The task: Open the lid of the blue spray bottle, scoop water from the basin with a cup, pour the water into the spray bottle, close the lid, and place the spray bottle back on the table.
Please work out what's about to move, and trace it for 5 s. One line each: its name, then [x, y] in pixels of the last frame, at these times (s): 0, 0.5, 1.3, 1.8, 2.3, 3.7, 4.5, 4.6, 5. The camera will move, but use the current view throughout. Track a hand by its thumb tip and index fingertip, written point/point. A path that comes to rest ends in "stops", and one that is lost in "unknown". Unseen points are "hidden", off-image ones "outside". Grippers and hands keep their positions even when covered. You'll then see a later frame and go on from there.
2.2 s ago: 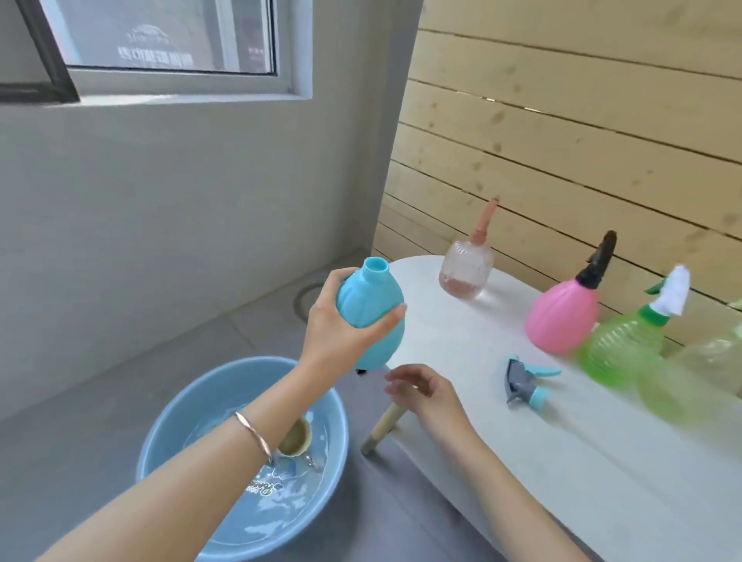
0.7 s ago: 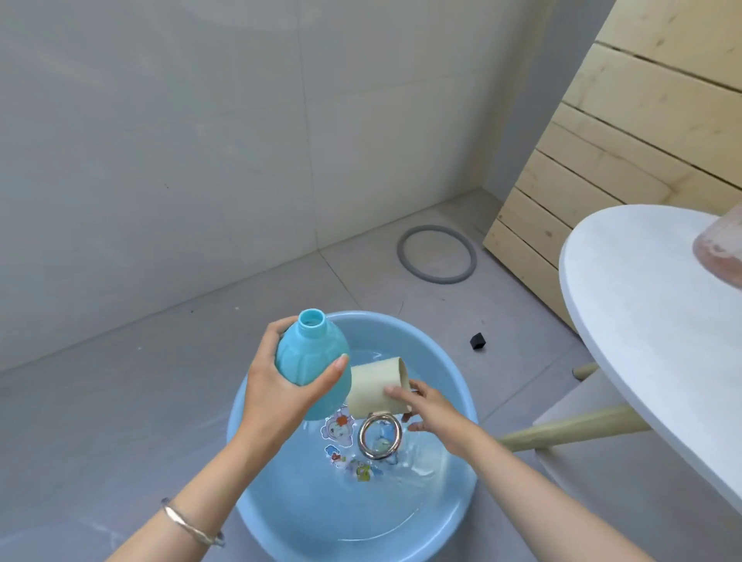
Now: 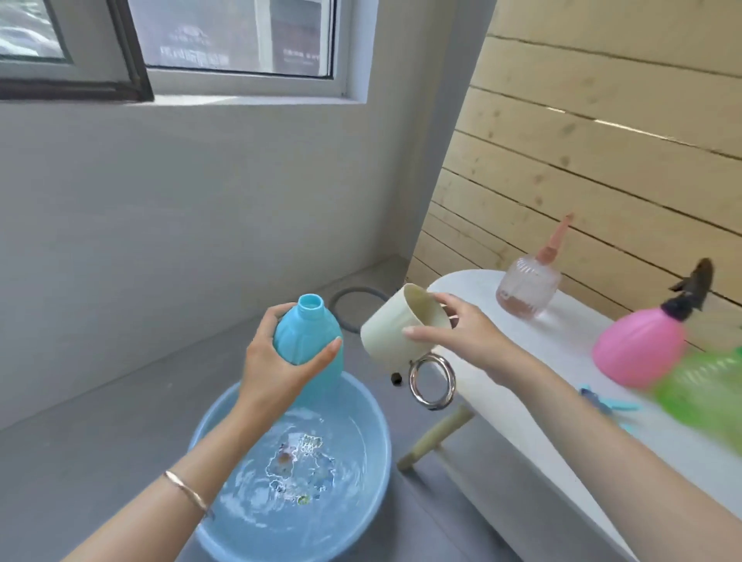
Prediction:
blue spray bottle body: [308, 345] [467, 334] [608, 413] [655, 441] [652, 450] [638, 448] [672, 466] [683, 471] [716, 486]
grey and blue spray head: [603, 404] [603, 404] [623, 422] outside outside [696, 378] outside outside outside
cream cup with metal ring handle: [405, 328] [527, 335] stops
left hand: [339, 347]/[308, 310] [499, 335]/[463, 298] [641, 421]/[602, 367] [705, 458]/[645, 393] [703, 470]/[643, 402] [687, 478]/[624, 397] [717, 514]/[631, 422] [712, 511]/[639, 430] outside/[704, 434]
right hand: [406, 332]/[416, 301] [519, 341]/[534, 297] [605, 431]/[608, 430] outside outside [651, 406]/[648, 382] [694, 418]/[718, 410] [712, 424]/[735, 416] outside

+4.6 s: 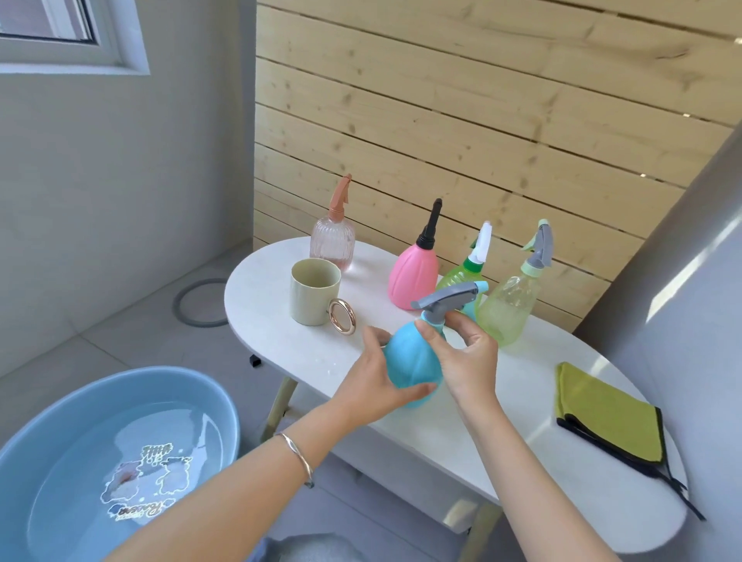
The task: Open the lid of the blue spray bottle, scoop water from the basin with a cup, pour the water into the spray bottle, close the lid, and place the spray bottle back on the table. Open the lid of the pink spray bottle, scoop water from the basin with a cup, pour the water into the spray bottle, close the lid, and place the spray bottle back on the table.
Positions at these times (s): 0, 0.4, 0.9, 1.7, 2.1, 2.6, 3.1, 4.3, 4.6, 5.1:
blue spray bottle body: [413, 362] [432, 364] [436, 366] [438, 365] [443, 327] [373, 222] [368, 253] stops
grey and blue spray head: [449, 300] [466, 305] [470, 306] [471, 304] [469, 256] [403, 165] [391, 205] stops
pink spray bottle body: [413, 277] [413, 277] [413, 277] [413, 277] [413, 277] [413, 277] [413, 277] [412, 278] [419, 258] [411, 285]
black spray head: [430, 225] [430, 225] [430, 225] [430, 225] [430, 225] [430, 225] [430, 225] [430, 225] [448, 189] [464, 163]
left hand: [431, 383]/[390, 341] [453, 384]/[432, 331] [462, 392]/[429, 340] [465, 391]/[432, 337] [469, 351]/[433, 300] [363, 182]/[344, 178] [361, 260]/[328, 210] [413, 278]/[392, 231] [449, 282]/[401, 218] [425, 249]/[433, 256]
right hand: [417, 321]/[429, 310] [434, 325]/[444, 313] [444, 327]/[447, 312] [444, 326]/[448, 309] [438, 283]/[441, 267] [380, 178]/[382, 174] [374, 220]/[374, 214] [415, 243]/[426, 234] [421, 209]/[440, 200] [471, 176]/[434, 184]

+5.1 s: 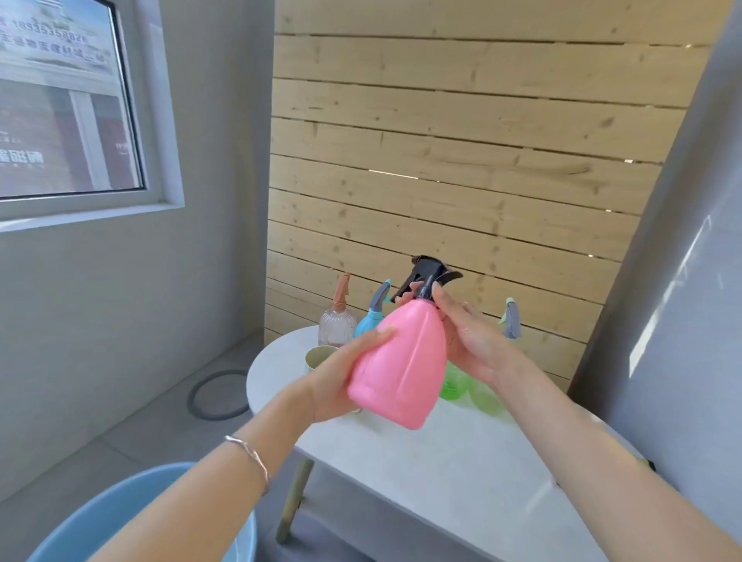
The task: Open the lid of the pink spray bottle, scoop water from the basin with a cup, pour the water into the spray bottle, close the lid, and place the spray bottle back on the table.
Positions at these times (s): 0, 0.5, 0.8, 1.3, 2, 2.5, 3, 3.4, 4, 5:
cream cup with metal ring handle: [320, 359] [320, 359] [320, 359] [320, 359] [320, 359] [320, 359] [321, 373] [173, 380] [153, 516] outside
pink spray bottle body: [400, 364] [411, 342] [406, 345] [393, 363] [345, 406] [308, 412] [233, 426] [115, 475] outside outside
black spray head: [425, 276] [452, 254] [451, 264] [444, 262] [412, 402] [405, 415] [414, 417] [414, 417] hidden hidden
left hand: [403, 340]/[414, 340] [400, 319]/[413, 325] [388, 318]/[391, 304] [391, 352]/[399, 347] [368, 409]/[340, 373] [330, 423]/[307, 382] [252, 428]/[227, 396] [123, 462]/[106, 442] [110, 547]/[82, 535] outside
right hand: [430, 285]/[407, 291] [443, 262]/[422, 265] [429, 277]/[426, 273] [446, 270]/[434, 271] [409, 424]/[413, 408] [389, 408]/[404, 378] [345, 375]/[347, 395] [221, 371]/[228, 400] [178, 507]/[195, 514] [170, 553]/outside

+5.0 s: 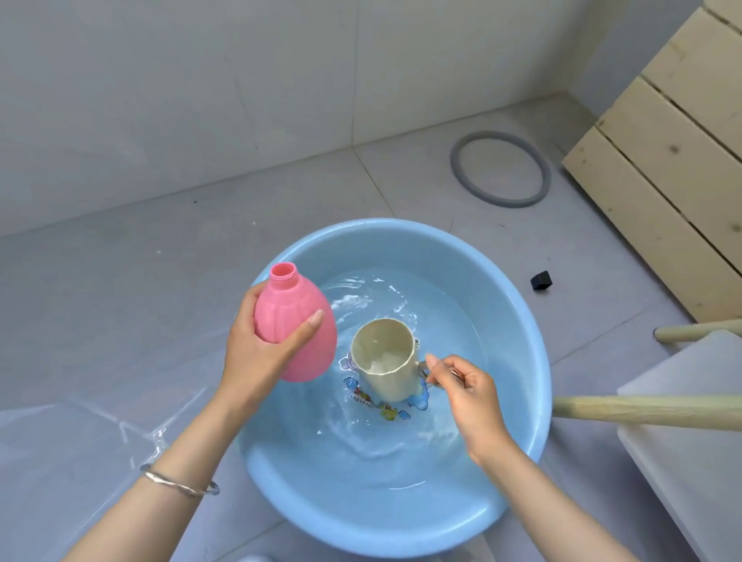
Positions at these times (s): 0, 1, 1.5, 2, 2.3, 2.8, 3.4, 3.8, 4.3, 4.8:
cream cup with metal ring handle: [386, 359] [425, 344] [409, 342] [394, 340] [388, 335] [389, 339] [386, 342] [377, 337] [365, 332] [360, 322]
pink spray bottle body: [296, 323] [361, 356] [360, 356] [357, 357] [357, 358] [357, 362] stops
left hand: [322, 322]/[290, 282] [394, 391]/[367, 321] [393, 389]/[366, 322] [390, 389]/[361, 323] [386, 389]/[360, 325] [384, 393]/[359, 331] stops
right hand: [427, 356]/[431, 384] [488, 339]/[501, 372] [485, 335]/[506, 371] [487, 333]/[500, 352] [487, 327]/[504, 359] [481, 326]/[499, 357] [462, 331]/[489, 362] [452, 332]/[477, 360] [444, 330]/[468, 354] [430, 337]/[455, 362]

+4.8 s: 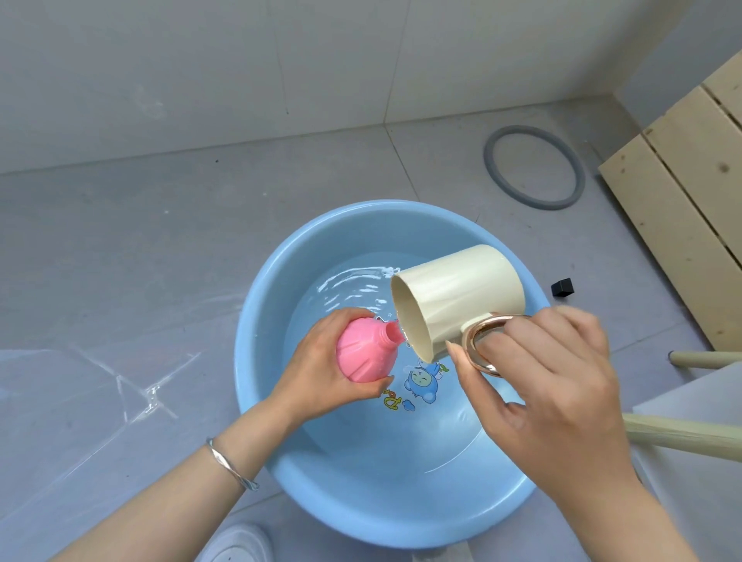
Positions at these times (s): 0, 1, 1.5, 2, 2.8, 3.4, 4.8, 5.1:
cream cup with metal ring handle: [457, 301] [469, 351] [406, 345] [446, 344] [451, 327] [464, 316] [467, 297] [458, 291]
pink spray bottle body: [368, 349] [365, 345] [354, 332] [348, 329] [363, 344] stops
left hand: [391, 383]/[376, 320] [392, 380]/[373, 317] [388, 361]/[360, 303] [384, 352]/[353, 297] [390, 374]/[367, 313] stops
right hand: [466, 330]/[488, 359] [465, 362]/[477, 381] [406, 353]/[425, 379] [496, 355]/[511, 391] [496, 330]/[516, 367] [500, 323]/[529, 364] [481, 314]/[500, 347] [461, 326]/[490, 368]

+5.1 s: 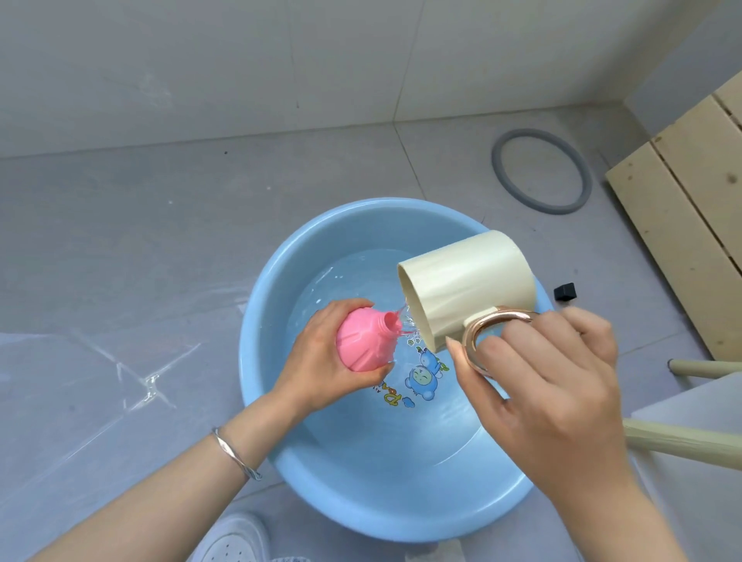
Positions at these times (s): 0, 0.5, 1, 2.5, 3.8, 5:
cream cup with metal ring handle: [466, 290] [482, 297] [456, 320] [452, 315] [484, 289] [479, 264]
right hand: [468, 324]/[495, 366] [488, 315]/[501, 342] [444, 334]/[455, 346] [499, 315]/[512, 349] [508, 300]/[532, 335] [500, 290]/[518, 332]

